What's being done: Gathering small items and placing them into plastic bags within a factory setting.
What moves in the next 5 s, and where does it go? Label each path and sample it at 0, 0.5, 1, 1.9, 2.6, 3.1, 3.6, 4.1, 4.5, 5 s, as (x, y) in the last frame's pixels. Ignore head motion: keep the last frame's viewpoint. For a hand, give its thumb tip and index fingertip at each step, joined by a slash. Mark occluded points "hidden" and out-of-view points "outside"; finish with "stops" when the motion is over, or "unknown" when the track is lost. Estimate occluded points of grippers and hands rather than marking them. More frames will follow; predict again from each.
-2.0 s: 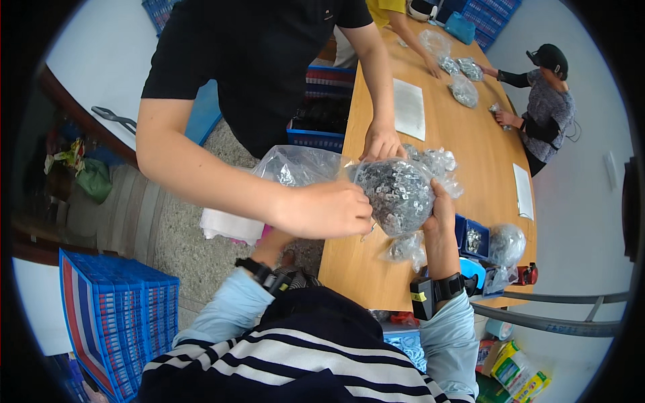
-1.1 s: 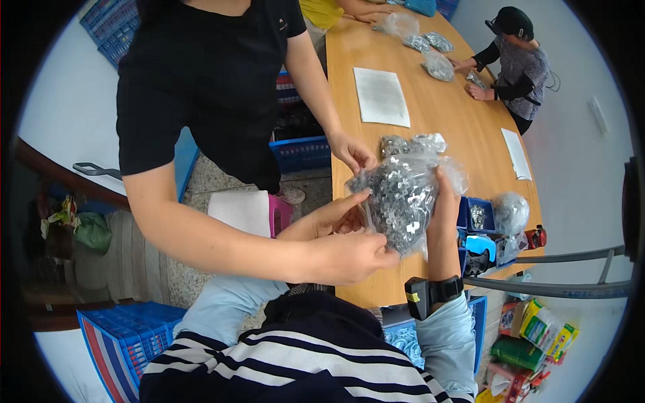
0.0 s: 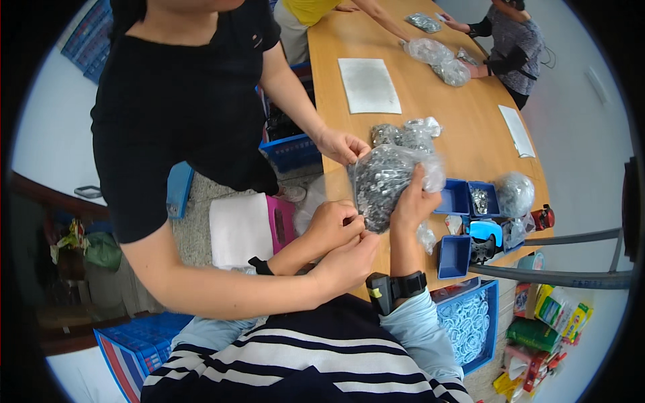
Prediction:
large bag of metal parts: (388, 184) (376, 177) (379, 158) (335, 106) (455, 123) (489, 234) (411, 202) (405, 202) stops
small clear zip bag: (328, 193) (327, 180) (324, 168) (257, 147) (286, 84) (369, 79) stops
small bag of metal parts: (384, 135) (384, 135) (384, 135) (384, 135) (384, 135) (384, 135) (384, 135) (394, 129) (354, 62) (327, 48)
left hand: (361, 221)/(351, 225) (350, 207)/(346, 197) (326, 218)/(327, 205) (311, 141)/(325, 141) (347, 153)/(349, 150) (354, 140)/(361, 145) (365, 189)/(355, 153) (395, 130)/(395, 127) (350, 33)/(349, 40) (328, 36)/(332, 39)
right hand: (420, 166)/(415, 165) (394, 174)/(403, 166) (413, 135)/(408, 136) (387, 47)/(377, 49) (554, 103)/(550, 106) (503, 196)/(503, 190) (429, 206)/(432, 201) (420, 195)/(437, 181) (407, 187)/(421, 169) (412, 198)/(419, 189)

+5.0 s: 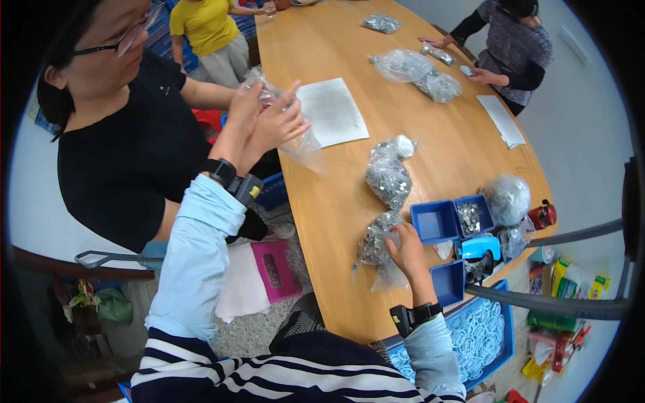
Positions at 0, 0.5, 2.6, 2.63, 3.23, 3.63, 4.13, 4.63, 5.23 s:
large bag of metal parts: (380, 240) (382, 239) (387, 262) (388, 261) (393, 245) (400, 240) (398, 250) stops
small bag of metal parts: (264, 96) (315, 162) (315, 162) (315, 162) hidden hidden hidden hidden hidden
left hand: (262, 81)/(269, 83) (324, 158)/(320, 143) (373, 250)/(371, 246) (370, 256)/(369, 252) (308, 309)/(308, 307) (291, 343)/(290, 343) (292, 377)/(290, 373) (283, 393)/(282, 389) (295, 387)/(293, 381)
right hand: (390, 240)/(396, 228) (392, 241)/(397, 237) (404, 261)/(407, 261) (404, 261)/(407, 261) (417, 236)/(424, 228) (421, 230)/(435, 220) (423, 243)/(441, 229) (435, 297)/(445, 286) (411, 373)/(410, 370)

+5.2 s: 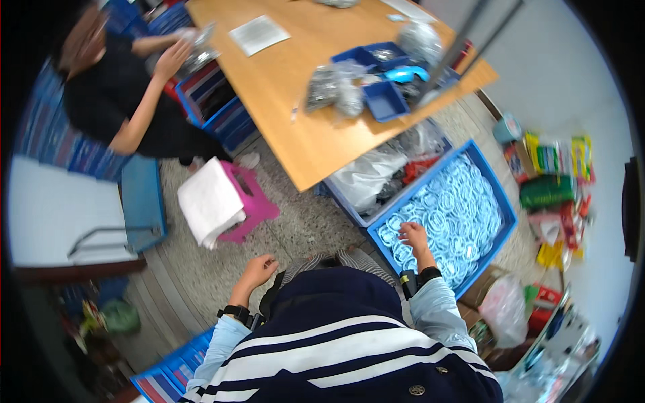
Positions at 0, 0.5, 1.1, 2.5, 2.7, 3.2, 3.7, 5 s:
large clear zip bag: hidden hidden (424, 140) (425, 188) (451, 202) (388, 199) (293, 231) (242, 179)
left hand: (278, 264)/(275, 260) (304, 240)/(298, 235) (343, 168)/(349, 144) (390, 168)/(387, 167) (350, 163)/(352, 164) (351, 181)/(355, 170) (286, 245)/(292, 241) (202, 172)/(205, 162)
right hand: (403, 224)/(402, 224) (414, 263)/(411, 264) (412, 179)/(416, 177) (450, 207)/(446, 202) (491, 205)/(488, 200) (412, 193)/(414, 191) (327, 222)/(320, 204) (243, 119)/(237, 117)

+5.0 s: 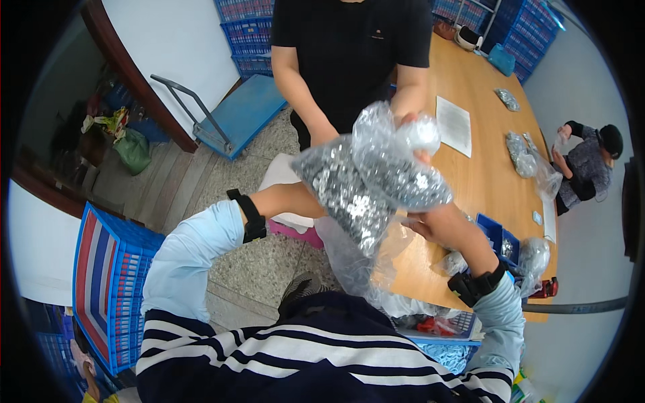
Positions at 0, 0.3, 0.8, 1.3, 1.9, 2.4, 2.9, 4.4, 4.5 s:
large clear zip bag: (361, 257) (371, 252) (367, 235) (362, 213) (356, 206) (350, 221) (413, 189) (415, 225) (415, 226)
small crumpled bag of silver parts: (453, 264) (453, 264) (453, 264) (453, 264) (453, 264) (453, 264) (453, 264) (480, 204) (474, 208)
left hand: (338, 211)/(346, 203) (338, 220)/(353, 214) (353, 227)/(352, 222) (384, 234)/(376, 226) (376, 209)/(365, 204) (374, 211)/(368, 201) (386, 181)/(395, 174) (438, 278)/(442, 274) (436, 282)/(440, 278)
right hand: (410, 227)/(407, 217) (422, 224)/(417, 210) (432, 223)/(434, 217) (416, 214)/(416, 212) (412, 188)/(413, 185) (412, 209)/(408, 193) (446, 197)/(450, 187) (483, 213)/(501, 184) (478, 220)/(497, 191)

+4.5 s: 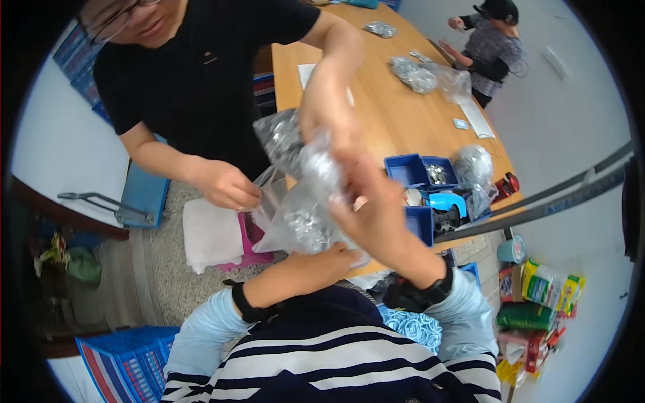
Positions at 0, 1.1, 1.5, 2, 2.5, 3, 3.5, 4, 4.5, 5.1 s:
large clear zip bag: (297, 224) (306, 235) (312, 235) (328, 250) (304, 235) (287, 285) outside outside hidden hidden
small crumpled bag of silver parts: (314, 191) (322, 218) hidden hidden hidden hidden hidden hidden hidden hidden
left hand: (349, 268)/(354, 260) (323, 264)/(331, 255) (326, 262)/(334, 255) (316, 268)/(315, 256) (274, 255)/(260, 253) (284, 279)/(264, 274) outside outside unknown
right hand: (339, 195)/(342, 153) (339, 243)/(331, 223) (370, 247)/(354, 227) (364, 250)/(366, 242) (371, 235)/(377, 227) (357, 244)/(358, 232) outside/(200, 399) outside unknown

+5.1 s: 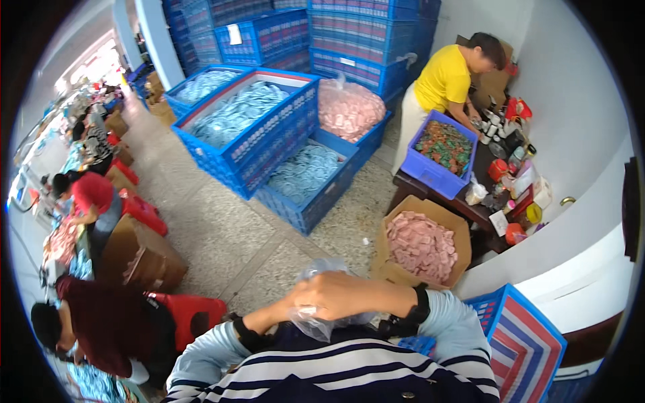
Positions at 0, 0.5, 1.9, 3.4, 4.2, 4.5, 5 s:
large clear zip bag: (328, 297) (339, 144) (400, 94) (432, 81) (440, 70) (450, 63) (459, 71)
left hand: (338, 322)/(347, 294) (346, 151)/(348, 144) (402, 84)/(399, 86) (432, 76)/(431, 78) (443, 70)/(444, 71) (454, 64)/(455, 64) (462, 67)/(463, 69)
right hand: (307, 312)/(308, 308) (360, 133)/(356, 124) (433, 100)/(435, 103) (435, 85)/(437, 91) (452, 80)/(456, 82) (450, 68)/(457, 65) (458, 75)/(457, 76)

